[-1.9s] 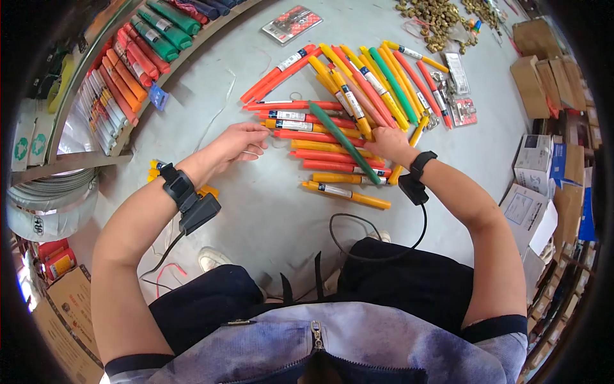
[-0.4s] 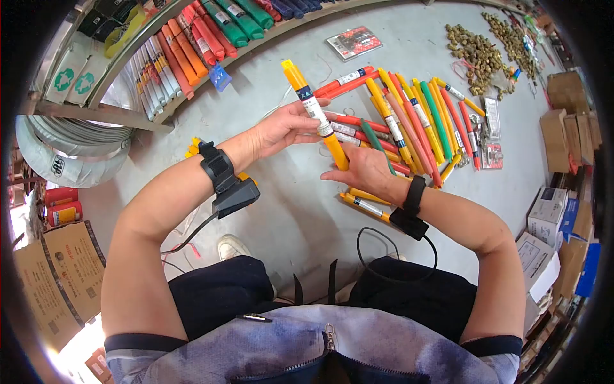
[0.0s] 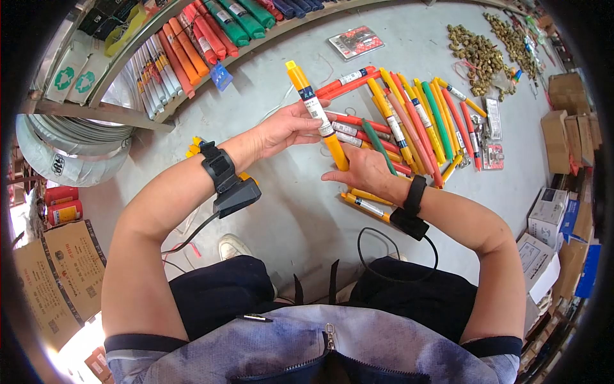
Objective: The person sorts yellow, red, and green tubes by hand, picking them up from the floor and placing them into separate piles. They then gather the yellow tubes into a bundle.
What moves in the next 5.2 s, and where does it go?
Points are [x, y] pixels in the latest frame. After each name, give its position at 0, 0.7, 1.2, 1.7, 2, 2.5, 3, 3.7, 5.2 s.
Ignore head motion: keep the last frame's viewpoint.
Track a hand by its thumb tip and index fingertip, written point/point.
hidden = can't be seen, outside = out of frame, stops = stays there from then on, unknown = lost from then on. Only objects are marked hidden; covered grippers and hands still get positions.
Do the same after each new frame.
yellow tube with white label: [318, 115] [316, 170] [324, 119] [280, 101] [285, 93] [308, 135] [259, 130] [275, 121] [321, 108]
steel chisel bit: hidden hidden hidden hidden hidden [222, 95] [220, 89] [229, 82] [284, 57]
left hand: [324, 120]/[332, 105] [329, 155]/[332, 155] [269, 88]/[282, 97] [255, 52]/[263, 63] [247, 32]/[252, 42] [157, 56]/[164, 62] [139, 52]/[148, 57] [148, 18]/[164, 23] [205, 24]/[219, 27]
right hand: [327, 179]/[345, 156] [342, 140]/[336, 130] [346, 144]/[357, 136] [293, 126]/[294, 136] [301, 110]/[295, 128] [316, 157]/[324, 149] [265, 153]/[276, 140] [291, 146]/[295, 132] [314, 123]/[310, 113]

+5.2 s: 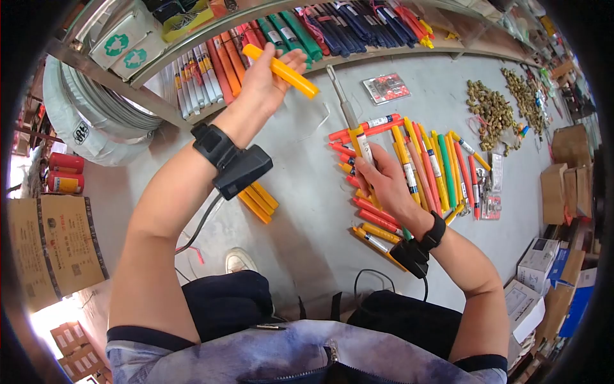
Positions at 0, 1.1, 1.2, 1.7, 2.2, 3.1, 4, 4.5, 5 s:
yellow tube with white label: [365, 151] [331, 128] [330, 129] [325, 131] [321, 136] [376, 123] [325, 157] [287, 152] [250, 169]
left hand: [276, 45]/[287, 52] [305, 69]/[308, 81] [305, 69]/[307, 84] [293, 64]/[298, 80] [296, 66]/[294, 87] [343, 141]/[334, 137] [309, 115]/[307, 99] [216, 138]/[226, 145] [235, 191]/[241, 191]
right hand: [358, 163]/[354, 153] [349, 171]/[349, 156] [349, 170]/[349, 155] [344, 174]/[346, 156] [340, 176]/[339, 162] [395, 143]/[391, 122] [352, 190]/[356, 191] [312, 182]/[313, 188] [271, 193]/[281, 189]

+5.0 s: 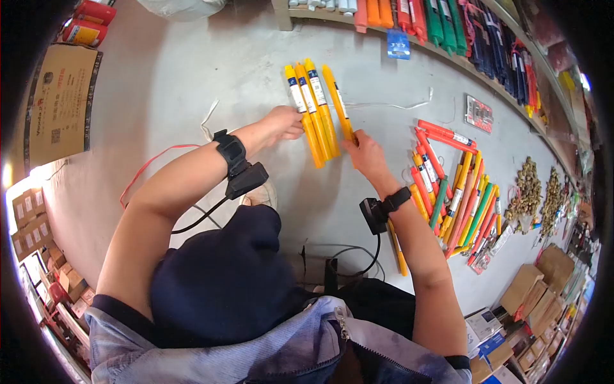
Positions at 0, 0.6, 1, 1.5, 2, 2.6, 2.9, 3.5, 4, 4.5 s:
yellow tube with white label: [339, 104] [331, 98] [342, 106] [366, 125] stops
yellow tube with white label: [460, 195] [460, 195] [460, 195] [460, 195] [460, 195] [458, 192] [454, 192] [407, 207] [441, 162] [438, 169]
left hand: [304, 115]/[306, 118] [303, 117]/[307, 117] [304, 115]/[306, 119] [310, 104]/[310, 111] [409, 173]/[407, 169] [407, 197]/[399, 195] [447, 199]/[439, 195] [412, 214]/[410, 211] [456, 116]/[453, 126] [463, 119]/[462, 126]
right hand: [346, 142]/[355, 143] [342, 133]/[347, 127] [352, 144]/[354, 132] [389, 185]/[397, 188] [462, 235]/[463, 234] [445, 220]/[444, 220] [440, 224]/[435, 221] [447, 218]/[452, 208] [442, 207]/[437, 206] [435, 209]/[432, 207]

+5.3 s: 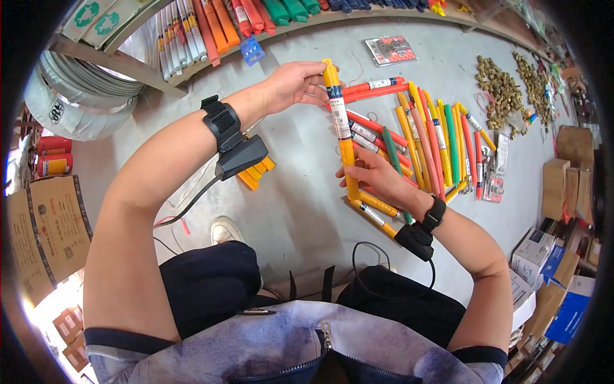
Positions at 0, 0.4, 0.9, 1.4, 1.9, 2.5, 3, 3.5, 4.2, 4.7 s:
yellow tube with white label: [265, 159] [265, 159] [265, 159] [265, 159] [245, 131] [240, 132] [239, 131] [233, 130] [226, 128] [226, 128]
yellow tube with white label: [342, 128] [313, 138] [295, 139] [288, 139] [271, 139] stops
left hand: [328, 63]/[343, 72] [222, 115]/[228, 121] [216, 177]/[224, 179] [226, 156]/[229, 167] stops
right hand: [350, 169]/[344, 162] [325, 161]/[326, 164] [308, 165]/[319, 157] [299, 158]/[308, 145] [261, 157]/[266, 148] [261, 160]/[266, 149] [266, 157]/[270, 145] [254, 166]/[264, 162] [260, 168]/[262, 161] [249, 172]/[253, 163]

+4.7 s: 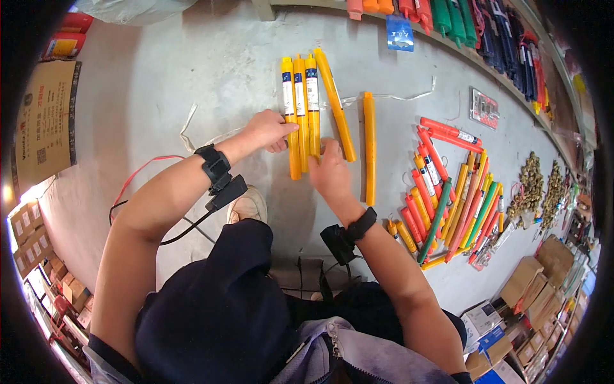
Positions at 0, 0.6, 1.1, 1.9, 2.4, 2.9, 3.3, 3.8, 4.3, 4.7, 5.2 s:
yellow tube with white label: [335, 103] [335, 103] [335, 103] [331, 102] [326, 101] [328, 123] stops
yellow tube with white label: [369, 147] [369, 147] [369, 147] [369, 147] [369, 147] [386, 147] [440, 177] [493, 191] [483, 185] [474, 192] [421, 145]
left hand: [299, 125]/[288, 136] [299, 123]/[292, 136] [298, 123]/[292, 137] [305, 128]/[297, 139] [305, 129]/[296, 140] [360, 118]/[349, 121] [443, 156]/[421, 152] [505, 158]/[488, 163] [503, 74]/[484, 91] [507, 86]/[488, 104] [441, 60]/[428, 72]
right hand: [316, 156]/[325, 148] [303, 155]/[317, 147] [325, 152]/[332, 147] [344, 146]/[355, 134] [333, 147]/[344, 135] [374, 178]/[387, 173] [413, 206]/[419, 198] [448, 232]/[459, 227] [447, 237]/[456, 235] [431, 239]/[440, 232] [390, 206]/[398, 200]

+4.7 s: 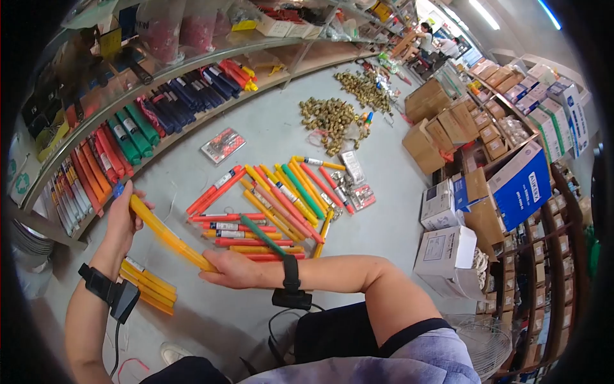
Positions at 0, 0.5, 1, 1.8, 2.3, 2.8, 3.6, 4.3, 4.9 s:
yellow tube with white label: [171, 239] [149, 249] [145, 263] [134, 282] [130, 285] [136, 278] [136, 278] [136, 278] hidden
yellow tube with white label: hidden hidden [285, 198] [285, 198] [285, 198] [285, 198] [285, 198] [289, 193] [255, 210]
left hand: [130, 180]/[140, 197] [121, 204]/[127, 214] [110, 225]/[121, 228] [107, 261]/[115, 265] [125, 284]/[133, 293] [129, 282]/[131, 292] [191, 261]/[190, 271] [205, 261]/[203, 266] [220, 236]/[222, 230]
right hand: [203, 277]/[212, 266] [180, 286]/[187, 277] [173, 289]/[178, 278] [158, 299]/[159, 287] [152, 303]/[154, 292] [180, 277]/[180, 274] [277, 230]/[284, 225] [310, 218]/[315, 213] [273, 245]/[269, 246]

